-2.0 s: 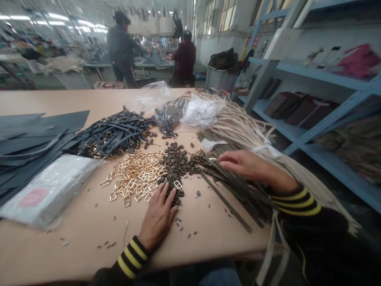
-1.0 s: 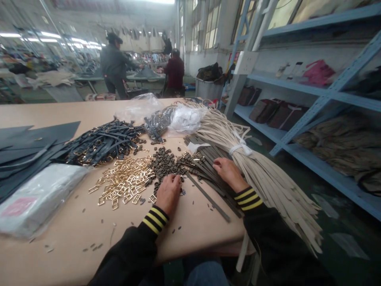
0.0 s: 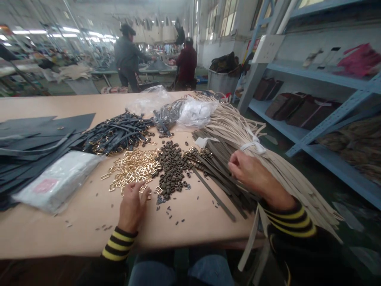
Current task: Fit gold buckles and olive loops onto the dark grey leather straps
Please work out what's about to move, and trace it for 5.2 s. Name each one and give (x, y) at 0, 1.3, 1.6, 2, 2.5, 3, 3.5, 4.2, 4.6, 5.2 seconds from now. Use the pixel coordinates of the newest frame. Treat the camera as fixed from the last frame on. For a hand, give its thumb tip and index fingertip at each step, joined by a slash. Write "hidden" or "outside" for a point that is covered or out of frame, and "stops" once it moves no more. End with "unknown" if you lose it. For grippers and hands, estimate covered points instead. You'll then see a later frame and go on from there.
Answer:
dark grey leather strap: (243, 191) (165, 269) (160, 275) (165, 276) (170, 265) (164, 285) (165, 275) (166, 264) (164, 253) outside
left hand: (152, 189)/(150, 185) (162, 254)/(165, 266) (159, 254)/(159, 281) (125, 252)/(124, 267) (130, 251)/(129, 265) (163, 266)/(166, 272) (163, 259)/(162, 264) (162, 272)/(165, 280) outside (156, 249)/(159, 256)
right hand: (227, 167)/(228, 168) (166, 278)/(168, 276) outside/(165, 283) outside (200, 266)/(199, 265) (166, 279)/outside (161, 282)/(166, 280) (168, 272)/(168, 277) (171, 259)/(173, 261) (165, 266)/(169, 266)

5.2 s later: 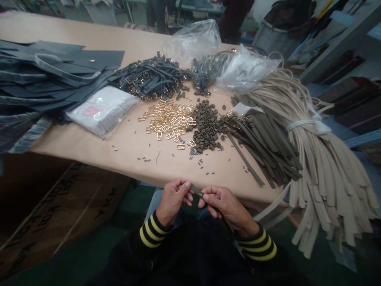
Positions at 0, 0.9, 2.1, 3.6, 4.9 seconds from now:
dark grey leather strap: (214, 211) (217, 179) (216, 183) (213, 174) (222, 180)
small olive loop: (202, 196) hidden hidden (218, 178) (231, 187)
small olive loop: hidden hidden (211, 180) (215, 176) (227, 184)
gold buckle: hidden hidden hidden (182, 142) (214, 180)
left hand: (193, 182)/(193, 188) (199, 150)/(200, 153) (211, 181)/(214, 182) (179, 147)/(181, 147) (222, 181)/(214, 181)
right hand: (202, 194)/(201, 197) (220, 182)/(220, 192) (219, 184)/(223, 196) (220, 180)/(217, 182) (217, 186)/(216, 186)

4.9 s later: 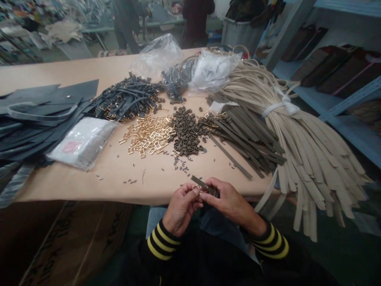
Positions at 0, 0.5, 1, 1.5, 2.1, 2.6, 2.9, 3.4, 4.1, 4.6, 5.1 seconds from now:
dark grey leather strap: (205, 187) (204, 189) (202, 190) (203, 199) (211, 207) (198, 202) (198, 202) (199, 204) (221, 232) (218, 235) (219, 237)
gold buckle: (197, 189) (198, 196) (197, 199) (196, 201) (199, 205) (205, 207) (205, 207) (206, 210) (208, 219) (202, 221) (203, 220)
left hand: (203, 189)/(198, 190) (197, 191)/(198, 196) (200, 198)/(202, 205) (194, 196)/(196, 202) (197, 201)/(197, 206) (203, 202)/(205, 207) (203, 201)/(204, 207) (205, 203)/(205, 207) (201, 208)/(201, 212) (200, 209)/(198, 215) (203, 214)/(199, 215)
right hand: (201, 195)/(202, 195) (201, 198)/(202, 198) (198, 198)/(201, 199) (208, 195)/(210, 204) (212, 205)/(213, 209) (208, 207)/(206, 205) (208, 210)/(205, 204) (205, 209)/(204, 207) (204, 209)/(205, 215) (199, 217)/(203, 219) (198, 218)/(204, 217)

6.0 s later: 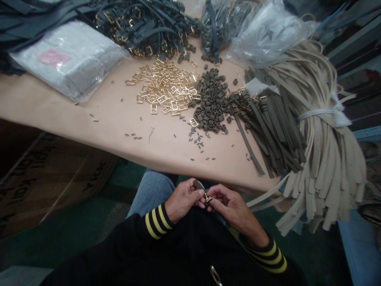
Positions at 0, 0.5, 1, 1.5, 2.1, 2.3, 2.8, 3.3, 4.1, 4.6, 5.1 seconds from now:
dark grey leather strap: (218, 214) (216, 213) (216, 204) (207, 213) (204, 205) (204, 204) (202, 201) (205, 198) (210, 204) (211, 205) (201, 199)
gold buckle: (208, 199) (207, 193) (212, 196) (210, 208) (206, 205) (206, 205) (201, 201) (201, 197) (203, 203) (199, 201) (191, 195)
left hand: (209, 191)/(203, 192) (205, 193)/(206, 193) (202, 196)/(217, 195) (209, 212)/(210, 213) (207, 207)/(200, 203) (207, 206)/(199, 202) (203, 202)/(198, 199) (203, 198)/(198, 195) (208, 202)/(201, 198) (210, 204)/(197, 197) (202, 202)/(198, 197)
right hand: (206, 199)/(206, 199) (206, 193)/(209, 192) (209, 195)/(209, 193) (206, 206)/(204, 204) (206, 204)/(201, 204) (207, 204)/(202, 203) (205, 201)/(203, 201) (206, 201)/(200, 201) (210, 208)/(209, 210) (210, 204)/(212, 208) (201, 199)/(202, 204)

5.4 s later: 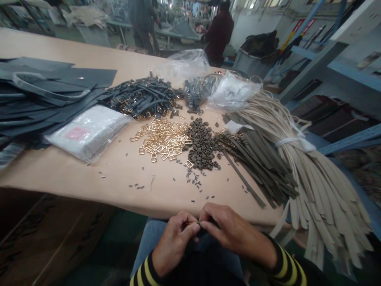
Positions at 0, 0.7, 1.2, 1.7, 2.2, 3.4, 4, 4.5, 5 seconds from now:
dark grey leather strap: (201, 226) (222, 212) (216, 224) (221, 233) (221, 239) (216, 238) (220, 248) stops
small olive loop: hidden (210, 212) (217, 220) (223, 230) (219, 235) hidden hidden hidden (216, 246)
small olive loop: hidden (207, 212) (214, 220) (219, 228) (216, 237) (211, 237) (214, 249) (215, 248) (211, 246)
gold buckle: (197, 224) (203, 224) (206, 223) (210, 236) (209, 240) (201, 236) (203, 249) (204, 245) (201, 241)
left hand: (203, 225)/(197, 233) (199, 214)/(195, 227) (207, 225)/(204, 236) (213, 239)/(211, 247) (216, 242)/(213, 252) (212, 241)/(206, 236) (214, 253)/(207, 247) (215, 249)/(209, 249) (213, 240)/(206, 242)
right hand: (204, 219)/(204, 224) (201, 167)/(201, 167) (221, 226)/(222, 232) (226, 235)/(229, 243) (220, 244)/(222, 241) (217, 234)/(214, 232) (216, 258)/(209, 250) (216, 254)/(214, 249) (215, 253)/(211, 243)

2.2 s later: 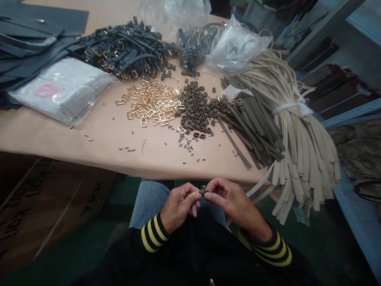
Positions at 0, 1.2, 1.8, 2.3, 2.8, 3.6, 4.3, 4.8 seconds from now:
dark grey leather strap: (206, 191) (202, 191) (205, 198) (205, 198) (206, 198) (204, 198) (198, 197) (200, 195)
small olive loop: (205, 188) hidden hidden hidden (201, 198) (199, 196) hidden hidden
small olive loop: (202, 190) (198, 190) (200, 199) (200, 199) (198, 198) (196, 195) stops
gold buckle: (196, 192) (189, 190) (190, 199) (191, 197) (188, 194) (183, 192) (182, 191) (185, 193)
left hand: (201, 194)/(198, 201) (198, 193)/(193, 190) (199, 201)/(193, 199) (201, 199)/(196, 200) (199, 192)/(193, 195) (192, 189)/(190, 194) stops
right hand: (205, 195)/(207, 193) (202, 188)/(201, 187) (200, 205)/(195, 200) (201, 202)/(199, 199) (201, 202)/(198, 196) (198, 205)/(197, 195) (196, 199)/(199, 208) (194, 197)/(198, 208)

